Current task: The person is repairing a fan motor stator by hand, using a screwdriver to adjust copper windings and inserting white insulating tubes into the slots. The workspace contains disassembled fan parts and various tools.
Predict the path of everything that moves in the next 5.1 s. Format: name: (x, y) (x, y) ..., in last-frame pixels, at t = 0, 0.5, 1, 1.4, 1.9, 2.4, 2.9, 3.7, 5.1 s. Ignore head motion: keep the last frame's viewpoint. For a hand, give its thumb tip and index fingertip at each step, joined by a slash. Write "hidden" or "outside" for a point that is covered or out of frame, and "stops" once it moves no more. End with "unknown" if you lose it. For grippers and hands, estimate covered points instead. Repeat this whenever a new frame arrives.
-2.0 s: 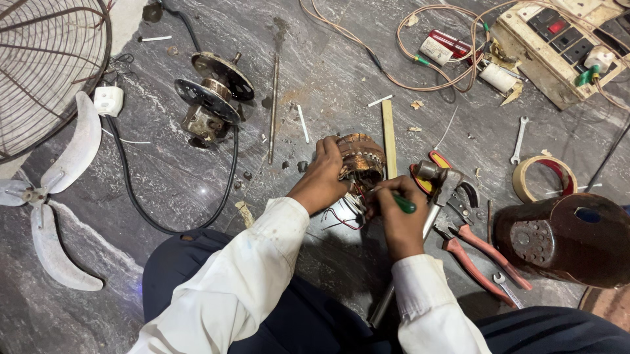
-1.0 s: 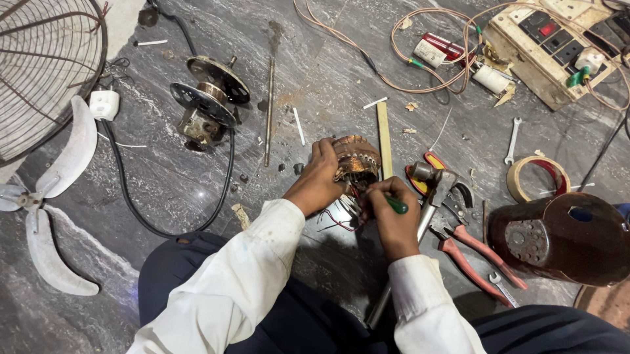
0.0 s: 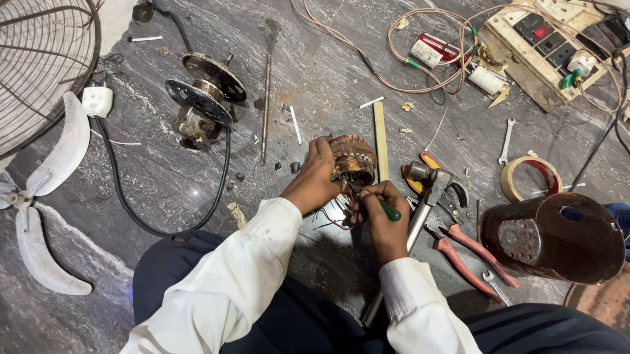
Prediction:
green-handled screwdriver: (385, 206) (385, 210) (383, 211) (384, 214) (374, 213) (366, 216) stops
left hand: (339, 191)/(329, 148) (341, 190)/(330, 146) (338, 188)/(330, 150) (339, 187)/(331, 145) (345, 185)/(333, 142) (344, 187)/(332, 140) (346, 186)/(331, 144) (345, 189)/(331, 142) (343, 187)/(318, 130)
right hand: (366, 193)/(364, 195) (369, 195)/(368, 195) (365, 195)/(364, 196) (366, 196)/(363, 197) (358, 198)/(359, 198) (354, 201)/(353, 199) stops

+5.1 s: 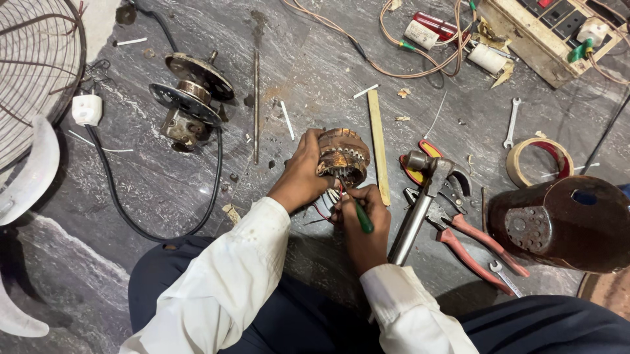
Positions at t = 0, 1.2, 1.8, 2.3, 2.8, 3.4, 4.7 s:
green-handled screwdriver: (360, 213) (364, 212) (359, 214) (358, 213) (361, 213) (367, 214) (368, 172)
left hand: (334, 184)/(307, 126) (336, 184)/(319, 133) (336, 187)/(321, 137) (340, 183)/(320, 143) (341, 182)/(319, 140) (339, 181)/(319, 135) (328, 175)/(319, 134)

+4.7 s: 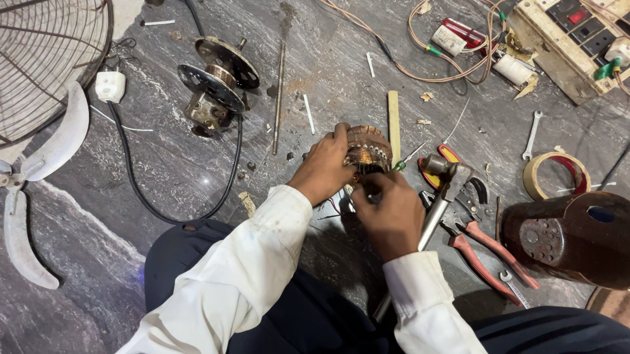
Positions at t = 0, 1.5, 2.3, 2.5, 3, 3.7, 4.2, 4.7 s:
copper-wound motor stator: (366, 152) (346, 150) (334, 130) (337, 134) (342, 134) (344, 136) (345, 138) (345, 144)
flat wooden stick: (395, 140) (395, 140) (380, 130) (378, 144) stops
left hand: (348, 171)/(342, 129) (339, 149)/(335, 134) (328, 143)/(315, 117) (332, 148)/(315, 124) (336, 164)/(313, 118) (354, 156)/(322, 110) (360, 145)/(335, 116) (346, 123)/(336, 107)
right hand: (361, 189)/(368, 182) (402, 172)/(401, 158) (378, 140)/(391, 145) (361, 153)/(366, 157) (352, 162)/(356, 157) stops

